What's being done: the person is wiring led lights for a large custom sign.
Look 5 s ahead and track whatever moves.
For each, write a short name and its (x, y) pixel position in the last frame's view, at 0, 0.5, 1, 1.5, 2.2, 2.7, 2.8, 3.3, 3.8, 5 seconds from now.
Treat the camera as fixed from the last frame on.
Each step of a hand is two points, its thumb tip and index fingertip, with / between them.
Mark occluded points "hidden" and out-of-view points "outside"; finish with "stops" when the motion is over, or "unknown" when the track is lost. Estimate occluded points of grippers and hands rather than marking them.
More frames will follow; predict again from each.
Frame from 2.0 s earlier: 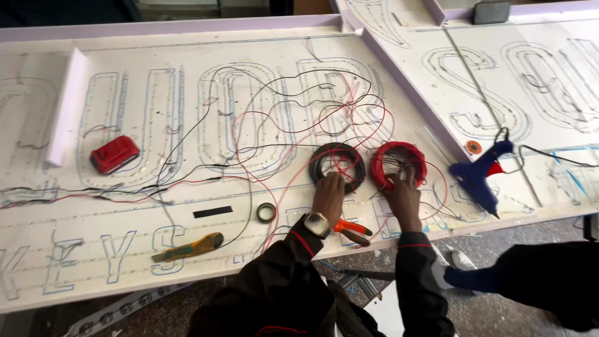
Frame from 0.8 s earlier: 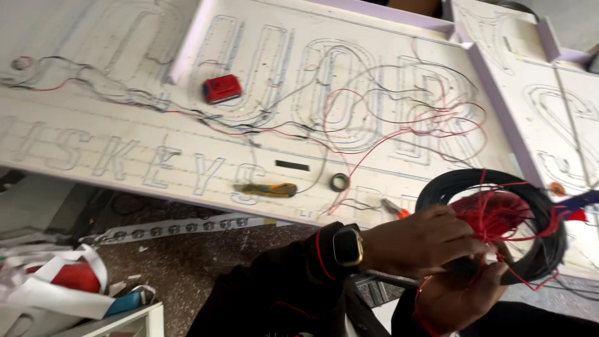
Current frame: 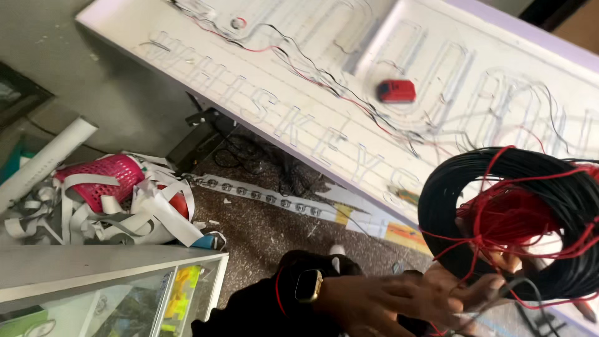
black wire coil: (513, 225) (359, 153) (300, 146) (270, 148) (239, 138) stops
red wire coil: (510, 219) (375, 153) (305, 143) (302, 140) (287, 143) stops
left hand: outside (238, 178)/(280, 156) (238, 142)/(256, 151) (157, 82)/(171, 83) (156, 78)/(167, 80) (163, 84)/(176, 83) (162, 80)/(179, 79) (133, 52)/(173, 45) (129, 52)/(153, 53) (173, 57)/(211, 56)
right hand: (465, 324)/(484, 319) (357, 191)/(365, 189) (325, 162)/(322, 157) (286, 161)/(302, 147) (252, 189)/(267, 178) (280, 169)/(281, 166) (287, 130)/(283, 134) (199, 94)/(196, 95) (321, 96)/(312, 93) (219, 103)/(223, 113)

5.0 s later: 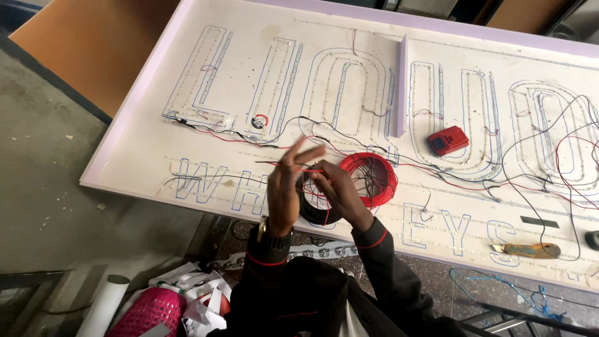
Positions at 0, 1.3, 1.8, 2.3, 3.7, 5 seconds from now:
black wire coil: (320, 198) (320, 198) (320, 198) (320, 198) (320, 198) (303, 184)
red wire coil: (368, 180) (368, 180) (368, 180) (368, 180) (368, 180) (348, 168)
orange-handled pliers: hidden outside outside outside (449, 175) (394, 198)
left hand: (285, 157)/(307, 135) (232, 199)/(259, 217) (259, 254)/(289, 251) (250, 288)/(275, 277) (192, 52)/(209, 44) outside
right hand: (310, 174)/(312, 181) (540, 252)/(537, 250) outside (589, 220)/(591, 230) (445, 164)/(440, 159) (319, 187)/(337, 185)

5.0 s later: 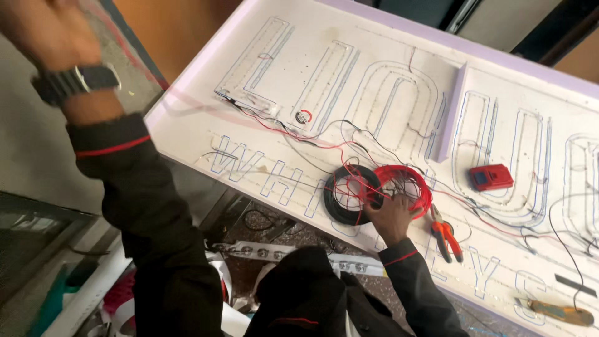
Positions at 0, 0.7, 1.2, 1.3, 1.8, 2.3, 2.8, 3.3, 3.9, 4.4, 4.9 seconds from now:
black wire coil: (353, 195) (486, 154) (452, 154) stops
red wire coil: (402, 190) (498, 153) (502, 168) stops
orange-handled pliers: (444, 231) (444, 231) (439, 223) (440, 226) (422, 217) (269, 195) (249, 179) (258, 172) (253, 165) (260, 154) (279, 137)
left hand: outside/(40, 19) (225, 117)/(233, 111) (244, 148)/(260, 145) (244, 151)/(262, 147) (253, 152)/(260, 152) (256, 150)/(262, 148) (247, 138)/(262, 143) (252, 147)/(265, 148) (257, 145)/(268, 142) (250, 135)/(266, 129) (266, 127)/(275, 117)
right hand: (364, 201)/(382, 203) (498, 160)/(509, 154) (438, 230)/(461, 220) (440, 236)/(454, 226) (445, 234)/(454, 226) (279, 199)/(283, 199) (263, 183)/(270, 186) (269, 171)/(281, 174) (270, 170)/(280, 171) (268, 165)/(285, 163) (298, 148)/(301, 148)

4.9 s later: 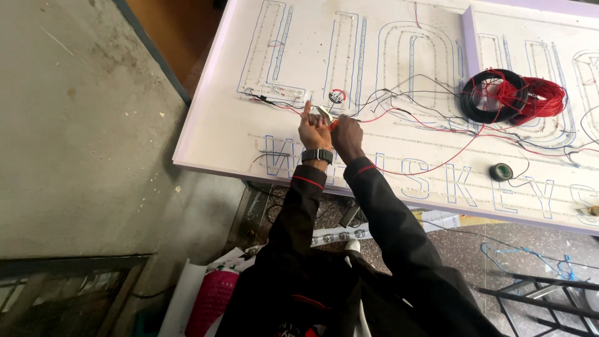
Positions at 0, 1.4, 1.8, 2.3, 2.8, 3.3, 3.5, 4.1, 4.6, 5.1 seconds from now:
orange-handled pliers: (331, 123) (345, 153) (349, 146) (330, 159) (328, 150) (329, 129) (330, 127) (364, 157) (400, 164) (400, 164)
left hand: (303, 117)/(309, 105) (303, 145)/(309, 145) (303, 148)/(309, 148) (296, 137)/(296, 132) (308, 140)/(307, 131) (294, 119)/(303, 105) (298, 116)/(305, 103) (270, 128)/(273, 117) (255, 142)/(258, 137) (253, 134)/(258, 134)
right hand: (338, 131)/(340, 130) (341, 156)/(343, 149) (339, 146)/(349, 138) (318, 165)/(325, 179) (318, 153)/(325, 162) (326, 132)/(330, 139) (326, 131)/(331, 136) (357, 166)/(369, 165) (372, 139)/(375, 135) (277, 140)/(280, 141)

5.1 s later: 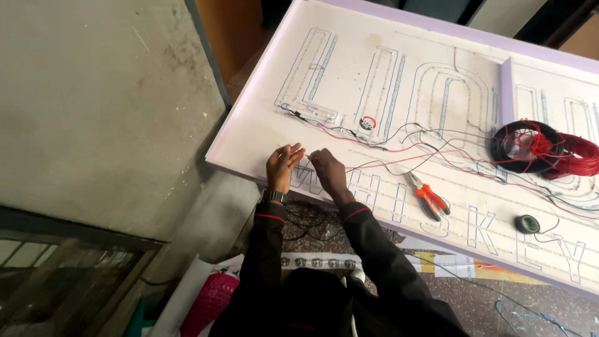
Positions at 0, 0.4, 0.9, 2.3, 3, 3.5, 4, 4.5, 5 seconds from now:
left hand: (288, 146)/(291, 146) (283, 141)/(281, 144) (289, 148)/(285, 146) (284, 147)/(282, 146) (288, 148)/(290, 149) (287, 145)/(290, 148) (295, 154)/(298, 153) (303, 156)/(300, 154) (303, 159)/(302, 157)
right hand: (309, 155)/(311, 156) (296, 153)/(300, 153) (296, 154)/(296, 155) (280, 171)/(280, 168) (281, 180)/(282, 173) (290, 162)/(294, 162) (300, 152)/(299, 151) (303, 153)/(303, 151) (304, 157)/(305, 154)

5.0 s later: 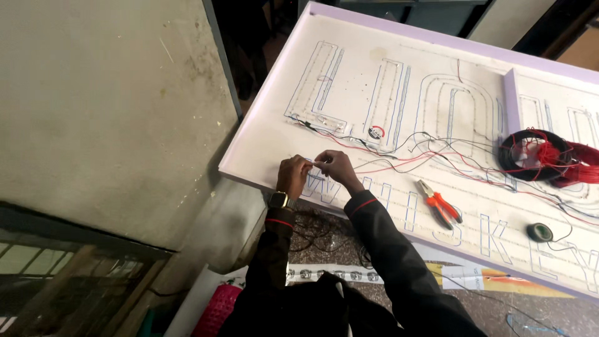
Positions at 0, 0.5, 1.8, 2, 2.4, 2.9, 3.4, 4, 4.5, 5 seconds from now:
right hand: (315, 166)/(316, 164) (314, 160)/(313, 158) (309, 161)/(308, 164) (313, 162)/(309, 164) (305, 164)/(306, 160) (310, 163)/(310, 166) (312, 160)/(311, 160) (308, 168)/(310, 163) (314, 160)/(316, 161) (322, 157)/(320, 155)

